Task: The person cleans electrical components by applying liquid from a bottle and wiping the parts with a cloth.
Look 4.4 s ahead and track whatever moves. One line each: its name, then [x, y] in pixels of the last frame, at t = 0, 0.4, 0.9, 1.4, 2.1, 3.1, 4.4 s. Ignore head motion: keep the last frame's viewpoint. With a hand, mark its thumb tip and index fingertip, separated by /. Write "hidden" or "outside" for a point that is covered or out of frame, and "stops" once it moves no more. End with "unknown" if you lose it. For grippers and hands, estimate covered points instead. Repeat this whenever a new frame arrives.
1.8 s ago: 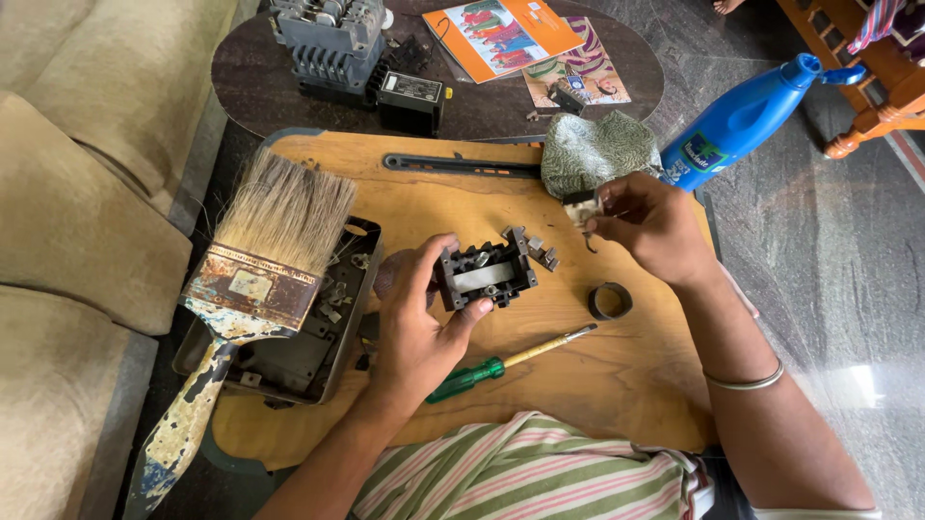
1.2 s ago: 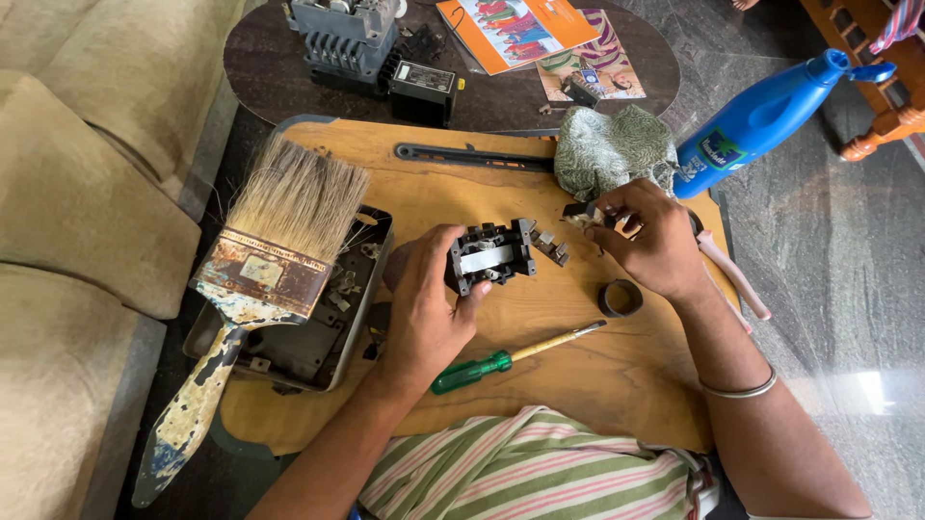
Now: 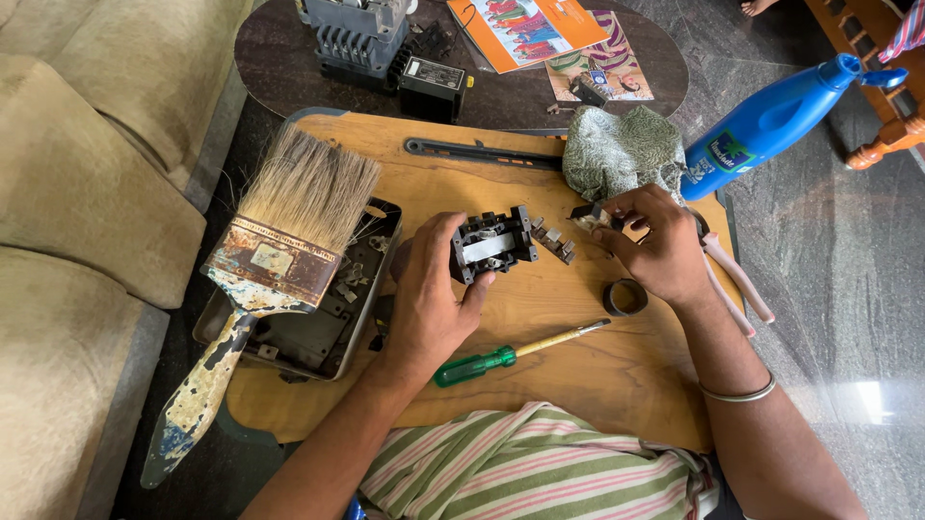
small cream and black coil with wires: [591, 218] [595, 217] [598, 257] [555, 265] [524, 238] [596, 283] [641, 304]
grey-green cleaning cloth: [622, 152] [622, 152] [622, 152] [622, 152] [617, 152] [622, 290] [685, 272]
left hand: [492, 276]/[460, 213] [503, 275]/[465, 218] [599, 292]/[583, 248] [555, 275]/[556, 262] [524, 248]/[523, 234] [614, 290]/[617, 277] [627, 319]/[635, 283]
right hand: [599, 237]/[607, 211] [601, 232]/[614, 212] [608, 273]/[613, 245] [623, 279]/[618, 242] [604, 199]/[607, 165] [618, 254]/[645, 238] [747, 240]/[709, 236]

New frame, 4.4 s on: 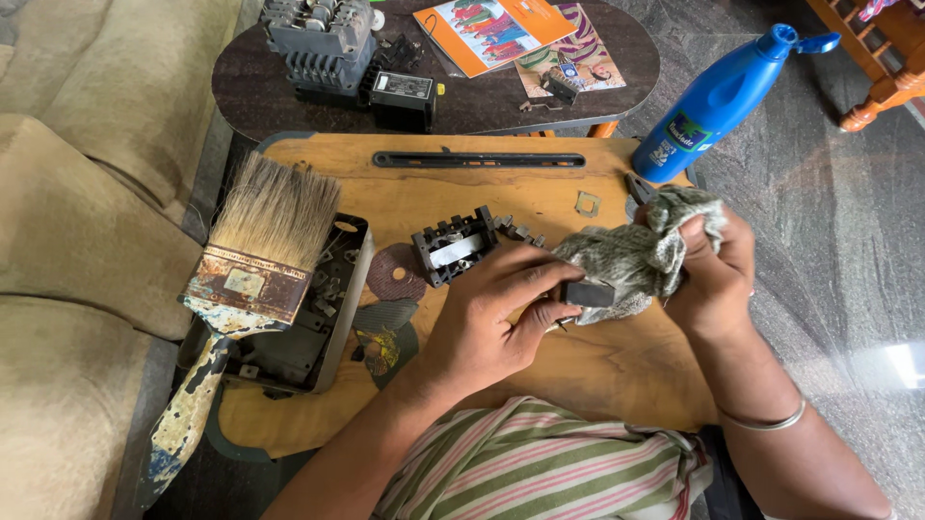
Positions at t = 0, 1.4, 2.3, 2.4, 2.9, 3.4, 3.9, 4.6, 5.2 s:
small cream and black coil with wires: [584, 293] [557, 276] [567, 280] [560, 280] [570, 290] [574, 272] [571, 273] [556, 286] [556, 267]
grey-green cleaning cloth: [636, 257] [588, 289] [615, 282] [596, 285] [603, 289] [622, 274] [598, 288] [581, 289] [615, 275]
left hand: [574, 309]/[575, 273] [532, 294]/[555, 262] [545, 284]/[548, 258] [539, 286]/[553, 258] [549, 292]/[565, 270] [562, 284]/[565, 258] [572, 301]/[559, 249] [532, 287]/[549, 258] [532, 287]/[538, 248]
right hand: [690, 219]/[658, 219] [570, 289]/[590, 260] [635, 246]/[615, 227] [589, 280]/[587, 245] [592, 255]/[601, 268] [666, 224]/[621, 212] [607, 259]/[601, 244] [570, 264]/[579, 261] [633, 286]/[637, 242]

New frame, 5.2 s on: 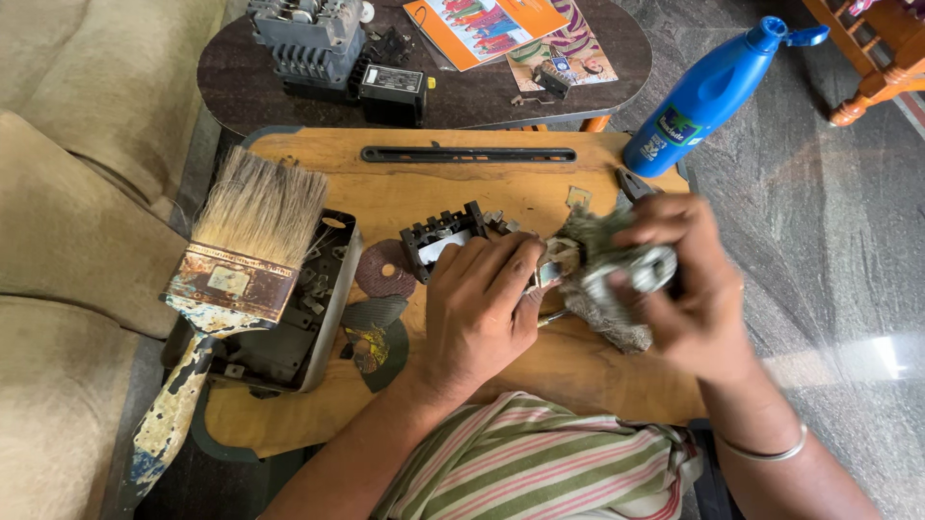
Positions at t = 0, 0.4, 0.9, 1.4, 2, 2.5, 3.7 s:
small cream and black coil with wires: [554, 263] [552, 272] [550, 284] [557, 263] [536, 250] [536, 245] [557, 253]
grey-green cleaning cloth: [614, 272] [571, 289] [583, 292] [603, 305] [580, 320] [577, 314] [594, 315]
left hand: [529, 283]/[535, 244] [526, 287]/[538, 252] [531, 290]/[541, 252] [533, 291]/[537, 247] [510, 271]/[516, 240] [523, 273]/[523, 236] [539, 277]/[535, 232]
right hand: [631, 284]/[636, 239] [549, 291]/[560, 249] [580, 253]/[584, 248] [637, 254]/[632, 256] [552, 291]/[561, 269] [554, 281]/[562, 276] [611, 268]/[615, 269]

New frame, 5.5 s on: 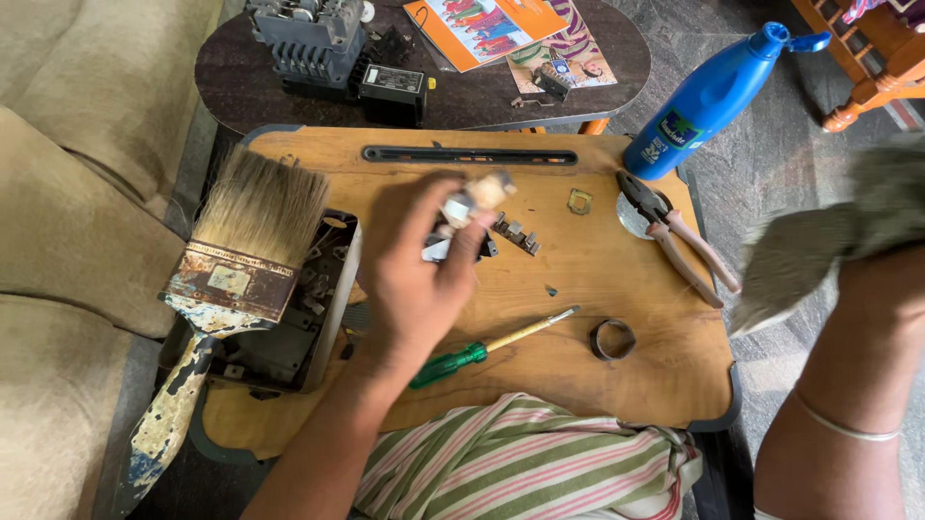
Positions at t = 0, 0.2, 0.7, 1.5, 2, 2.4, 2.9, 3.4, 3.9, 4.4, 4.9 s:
small cream and black coil with wires: [478, 199] [536, 230] [520, 243] [517, 259] [528, 258] [536, 257] [540, 244] [530, 249] [535, 243] [545, 250] [545, 250]
grey-green cleaning cloth: [838, 231] [685, 229] [538, 294] [560, 303] [551, 316] [562, 311] [611, 265] [565, 296] [555, 297] [577, 293] [575, 300]
left hand: [479, 205]/[451, 175] [541, 244]/[520, 212] [524, 270]/[519, 234] [513, 260]/[514, 219] [512, 275]/[528, 226] [517, 276]/[529, 227] [546, 257]/[526, 223] [536, 251]/[522, 229] [512, 264]/[519, 227] [541, 259]/[530, 230] [552, 261]/[538, 224]
right hand: [898, 184]/outside [717, 225]/[764, 194] [522, 186]/[545, 184] [538, 271]/[568, 200] [540, 230]/[542, 223] [560, 199]/[558, 207] [653, 153]/[598, 164] [548, 224]/[570, 225] [577, 191]/[563, 206] [618, 183]/[574, 195] [615, 217]/[581, 203]

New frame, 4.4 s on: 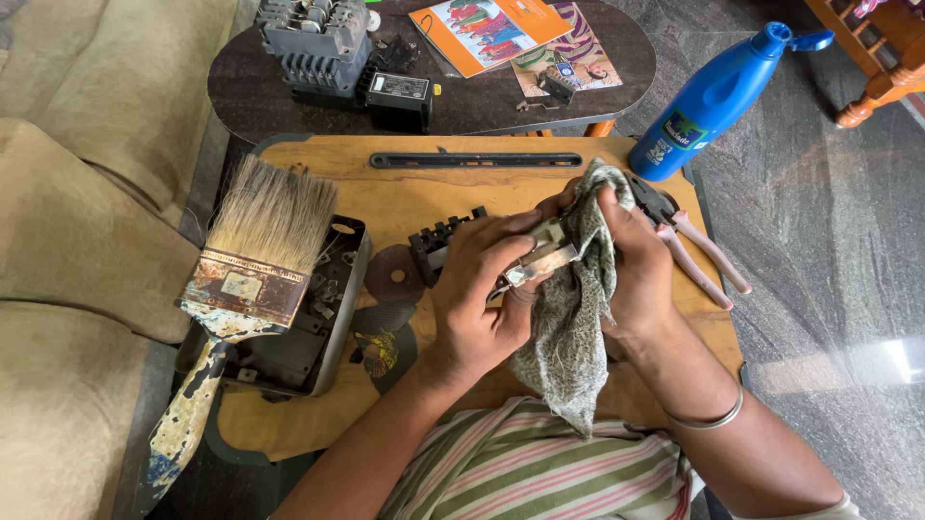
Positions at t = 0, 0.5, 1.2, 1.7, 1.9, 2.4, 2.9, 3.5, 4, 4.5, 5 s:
grey-green cleaning cloth: [575, 296] [573, 303] [563, 312] [555, 317] [562, 312] [564, 293] [546, 307] [557, 313] [572, 297] [574, 310] [604, 276]
left hand: [538, 263]/[526, 235] [549, 265]/[534, 229] [522, 263]/[538, 244] [517, 269]/[533, 244] [527, 269]/[543, 251] [535, 262]/[537, 242] [532, 269]/[529, 260] [552, 286]/[553, 272] [551, 284]/[548, 275] [561, 304]/[560, 297] [547, 270]/[537, 255]
right hand: [613, 188]/[571, 200] [610, 220]/[578, 208] [556, 227]/[573, 233] [546, 235]/[563, 234] [572, 224]/[582, 226] [622, 219]/[559, 206] [547, 255]/[535, 222] [568, 215]/[565, 227] [604, 228]/[547, 214] [571, 228]/[559, 231] [624, 209]/[595, 206]

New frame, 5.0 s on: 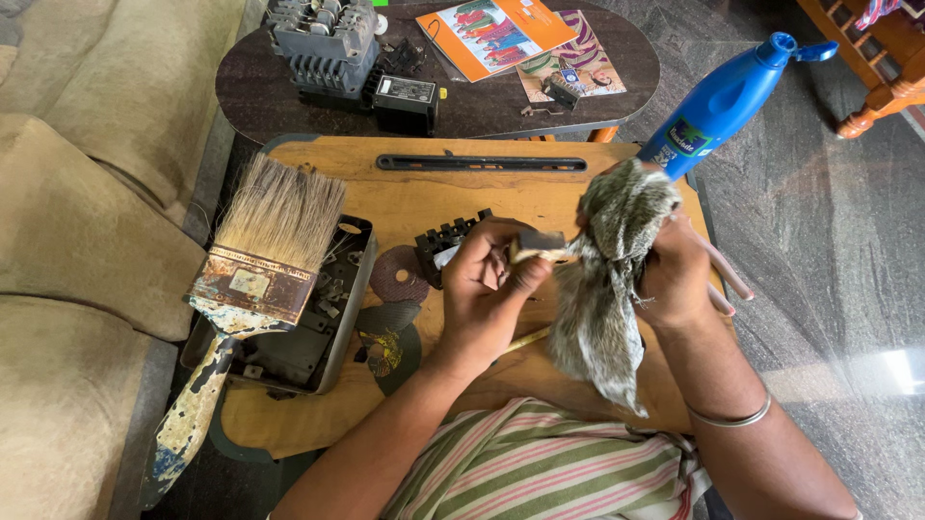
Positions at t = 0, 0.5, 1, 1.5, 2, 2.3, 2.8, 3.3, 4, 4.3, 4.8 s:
small cream and black coil with wires: [542, 248] [533, 257] [529, 265] [521, 266] [525, 259] [520, 253] [529, 258] [555, 286] [524, 262] [527, 260] [535, 253]
grey-green cleaning cloth: [610, 274] [591, 289] [572, 297] [565, 298] [585, 301] [572, 312] [576, 318] [591, 300] [591, 320] [578, 316] [579, 309]
left hand: [552, 267]/[542, 253] [506, 232]/[536, 245] [532, 243]/[542, 239] [517, 241]/[533, 247] [501, 236]/[529, 247] [497, 239]/[519, 246] [504, 238]/[520, 255] [548, 264]/[564, 283] [494, 239]/[520, 254] [501, 253]/[531, 258] [514, 223]/[533, 240]
right hand: [630, 207]/[601, 204] [603, 256]/[590, 195] [542, 274]/[558, 250] [546, 287]/[542, 241] [576, 259]/[575, 241] [552, 291]/[556, 272] [545, 284]/[573, 277] [571, 229]/[592, 238] [588, 299]/[580, 261] [557, 289]/[583, 281] [573, 252]/[601, 251]

